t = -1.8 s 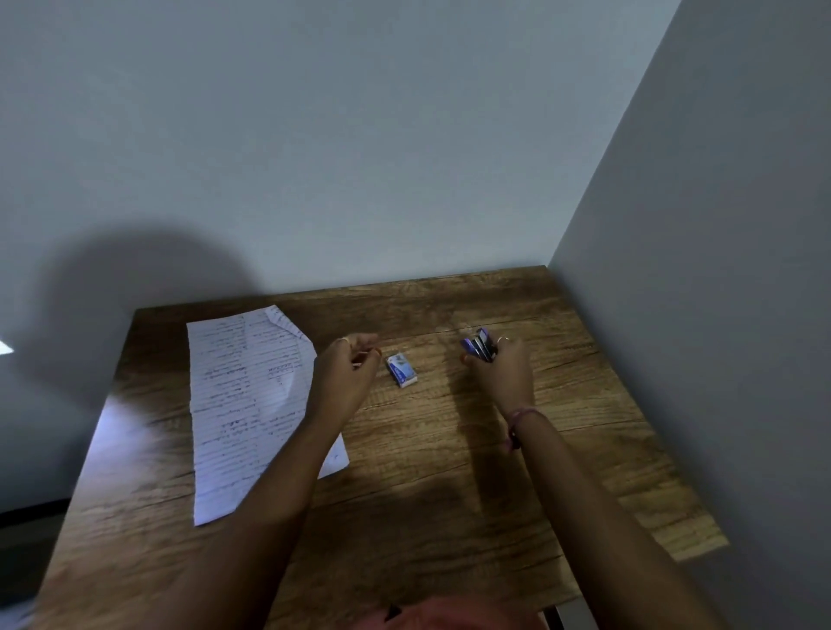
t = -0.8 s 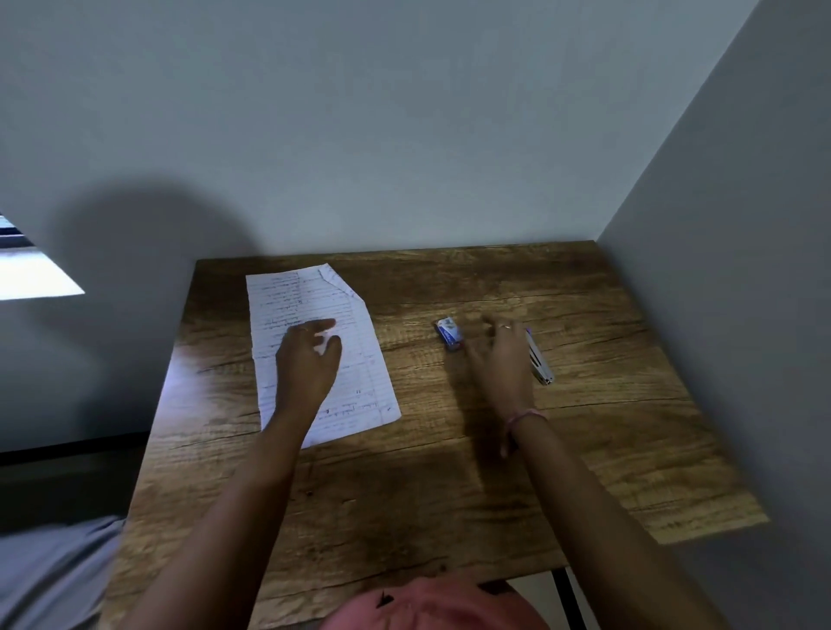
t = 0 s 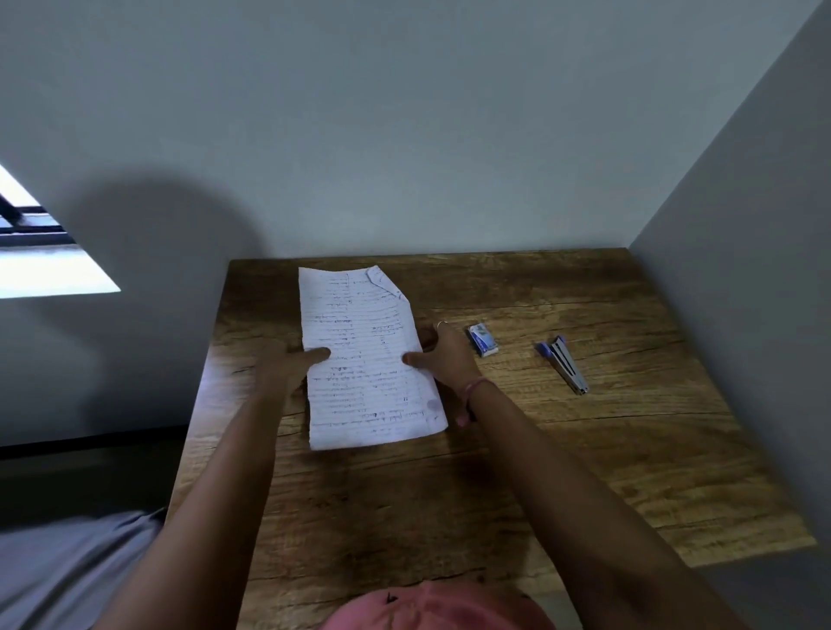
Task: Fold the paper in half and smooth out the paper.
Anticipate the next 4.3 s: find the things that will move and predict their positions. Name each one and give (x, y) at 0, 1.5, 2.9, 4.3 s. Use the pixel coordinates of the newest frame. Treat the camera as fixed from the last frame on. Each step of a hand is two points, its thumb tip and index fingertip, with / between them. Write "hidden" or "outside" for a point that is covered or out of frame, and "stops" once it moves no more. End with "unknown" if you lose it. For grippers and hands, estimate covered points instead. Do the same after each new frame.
lined paper with handwriting: (367, 359) (404, 381) (400, 409) (410, 408)
left hand: (330, 354)/(320, 348) (352, 354)/(355, 356) (365, 358)/(350, 358) (408, 408)/(390, 362)
right hand: (405, 359)/(413, 334) (461, 302)/(446, 302) (465, 441)/(454, 421) (466, 455)/(456, 430)

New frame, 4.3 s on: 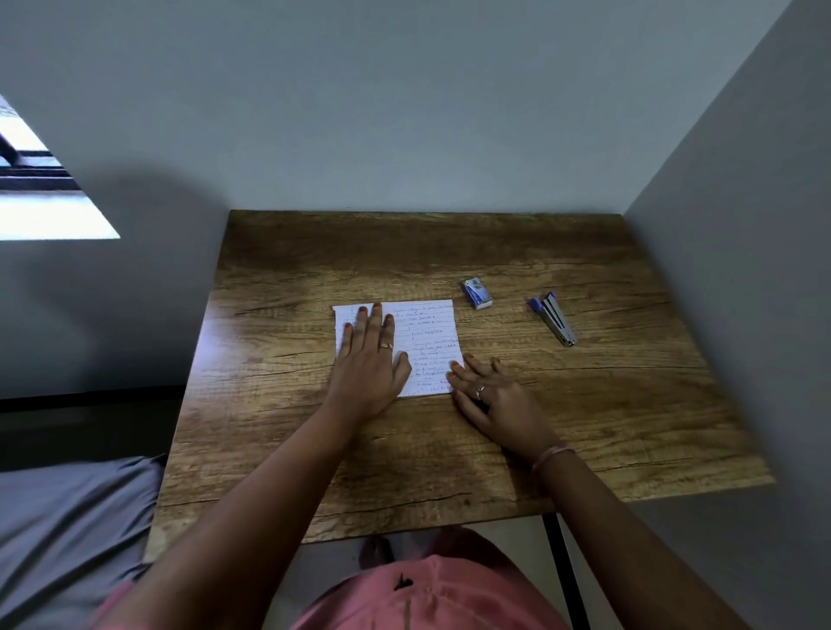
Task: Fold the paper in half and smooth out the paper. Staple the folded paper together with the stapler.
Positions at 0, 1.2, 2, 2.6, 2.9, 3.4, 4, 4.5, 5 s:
small metal stapler with blue tip: (554, 318) (554, 318) (554, 318) (554, 318) (554, 318) (554, 318) (561, 310) (594, 274) (608, 262)
lined paper with handwriting: (405, 347) (395, 347) (407, 349) (455, 202) (512, 168) (516, 170) (548, 159) (612, 117) (656, 127)
left hand: (403, 353)/(387, 310) (419, 357)/(338, 305) (410, 346)/(340, 306) (344, 283)/(339, 288) (479, 245)/(465, 222) (485, 234)/(483, 203) (516, 231)/(518, 189) (560, 207)/(564, 161) (589, 212)/(610, 165)
right hand: (457, 395)/(448, 374) (423, 331)/(445, 295) (423, 311)/(427, 300) (487, 247)/(488, 242) (495, 251)/(515, 251) (570, 292)/(571, 286) (556, 304)/(557, 303) (576, 269)/(566, 242) (642, 223)/(588, 229)

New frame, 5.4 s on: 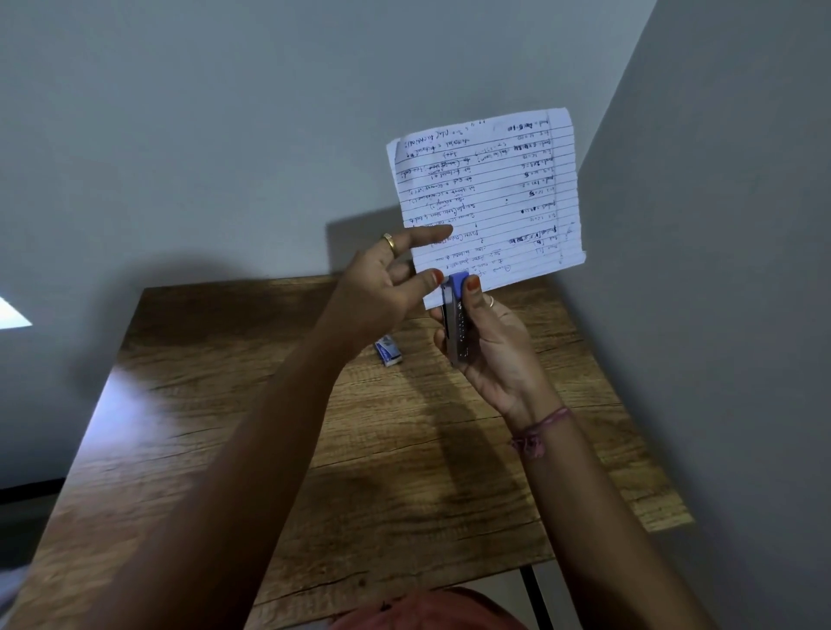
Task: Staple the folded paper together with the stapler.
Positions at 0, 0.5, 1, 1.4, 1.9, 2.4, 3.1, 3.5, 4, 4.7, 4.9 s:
small metal stapler with blue tip: (456, 318) (455, 315) (461, 318) (484, 312) (489, 309) (487, 312) (480, 319) (471, 321) (458, 326) (462, 356) (479, 380)
lined paper with handwriting: (488, 204) (500, 198) (515, 195) (492, 202) (502, 196) (485, 195) (499, 206) (495, 210) (449, 216) (422, 258) (435, 274)
left hand: (437, 277)/(449, 231) (484, 299)/(462, 278) (474, 281)/(472, 268) (431, 258)/(449, 246) (441, 251)/(445, 241) (480, 294)/(487, 292) (489, 291)/(483, 299) (488, 286)/(479, 283) (414, 275)/(423, 277) (371, 282)/(380, 273) (377, 276)/(389, 272)
right hand: (468, 283)/(444, 295) (467, 284)/(446, 296) (468, 279)/(451, 293) (497, 273)/(466, 279) (500, 268)/(474, 278) (490, 276)/(466, 284) (475, 282)/(459, 288) (467, 282)/(461, 293) (463, 291)/(439, 293) (449, 358)/(465, 356) (476, 333)/(474, 336)

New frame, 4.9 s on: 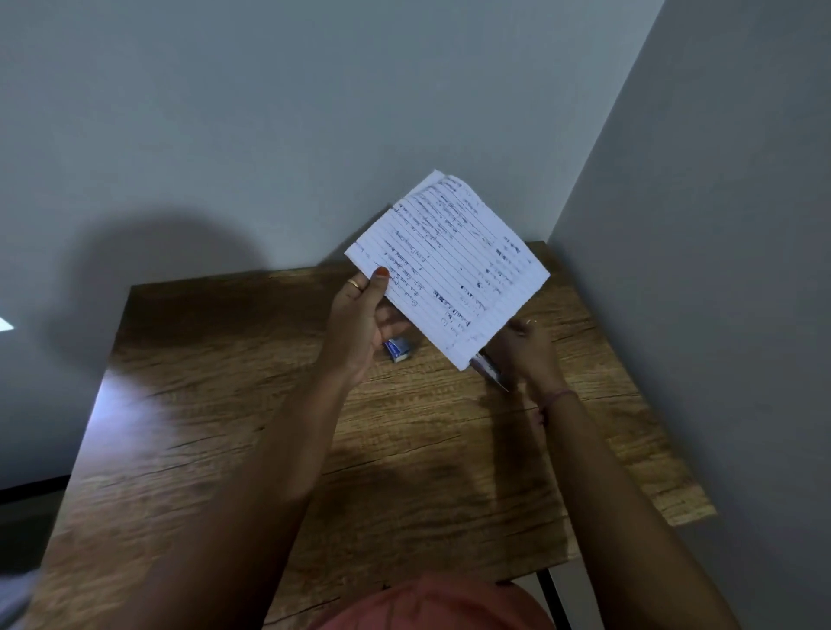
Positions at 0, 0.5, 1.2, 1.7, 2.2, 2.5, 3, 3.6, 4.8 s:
lined paper with handwriting: (448, 268) (461, 307) (482, 342) (486, 334) (488, 327) (486, 323) (465, 319) (471, 352) (454, 345)
left hand: (386, 272)/(398, 266) (410, 271)/(416, 269) (410, 317)/(418, 308) (414, 300)/(426, 286) (431, 284)/(431, 289) (432, 297)/(424, 289) (420, 285)/(416, 275) (434, 300)/(435, 289) (437, 252)/(432, 267)
right hand: (490, 326)/(487, 328) (483, 307)/(473, 291) (507, 328)/(494, 309) (527, 311)/(512, 314) (527, 306)/(518, 306) (524, 307)/(517, 309) (542, 314)/(530, 313) (457, 289)/(451, 299) (461, 298)/(456, 306)

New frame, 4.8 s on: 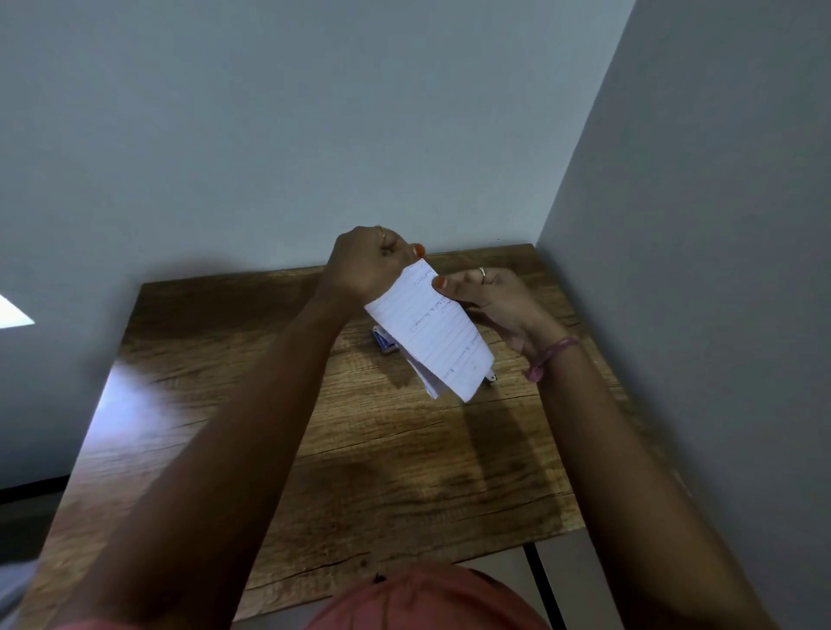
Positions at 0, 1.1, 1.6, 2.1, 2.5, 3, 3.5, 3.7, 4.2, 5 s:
small metal stapler with blue tip: (490, 377) (490, 377) (490, 377) (490, 377) (490, 377) (443, 336) (431, 332) (434, 332) (440, 337) (425, 332)
lined paper with handwriting: (431, 329) (421, 314) (432, 268) (413, 269) (388, 268) (404, 260) (434, 257) (441, 256) (459, 268) (456, 255)
left hand: (415, 243)/(412, 258) (361, 206)/(371, 213) (400, 293)/(361, 294) (397, 311)/(394, 284) (376, 309)/(371, 285) (387, 305)/(383, 276) (413, 303)/(412, 273) (419, 303)/(420, 271) (423, 305)/(429, 275) (458, 308)/(441, 286)
right hand: (436, 284)/(432, 292) (440, 294)/(440, 298) (455, 275)/(455, 277) (474, 267)/(480, 259) (468, 336)/(480, 323) (453, 344)/(444, 340) (454, 303)/(431, 308) (451, 298)/(431, 305) (452, 311)/(448, 321) (438, 305)/(432, 305)

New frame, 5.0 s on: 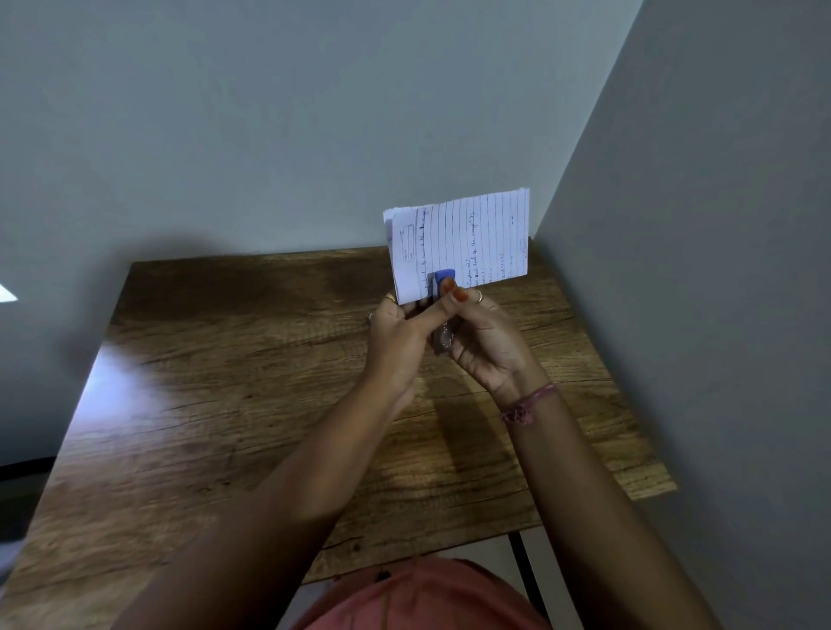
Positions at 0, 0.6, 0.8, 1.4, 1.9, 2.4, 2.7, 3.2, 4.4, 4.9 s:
small metal stapler with blue tip: (443, 313) (433, 307) (435, 306) (465, 308) (455, 308) (452, 308) (451, 305) (444, 303) (447, 306) (451, 335)
lined paper with handwriting: (460, 243) (458, 240) (452, 244) (445, 247) (423, 247) (424, 247) (424, 243) (418, 241) (409, 255) (373, 250)
left hand: (460, 296)/(443, 273) (428, 285)/(432, 269) (406, 279)/(421, 265) (395, 272)/(401, 262) (432, 292)/(427, 286) (429, 287)/(418, 272) (429, 284)/(418, 270) (464, 281)/(450, 281) (362, 266)/(360, 247) (342, 284)/(331, 272)
right hand: (440, 293)/(434, 293) (430, 284)/(425, 290) (440, 278)/(417, 279) (472, 278)/(453, 275) (457, 278)/(440, 285) (456, 278)/(436, 284) (456, 274)/(437, 281) (442, 281)/(427, 283) (442, 281)/(439, 291) (446, 341)/(445, 308)

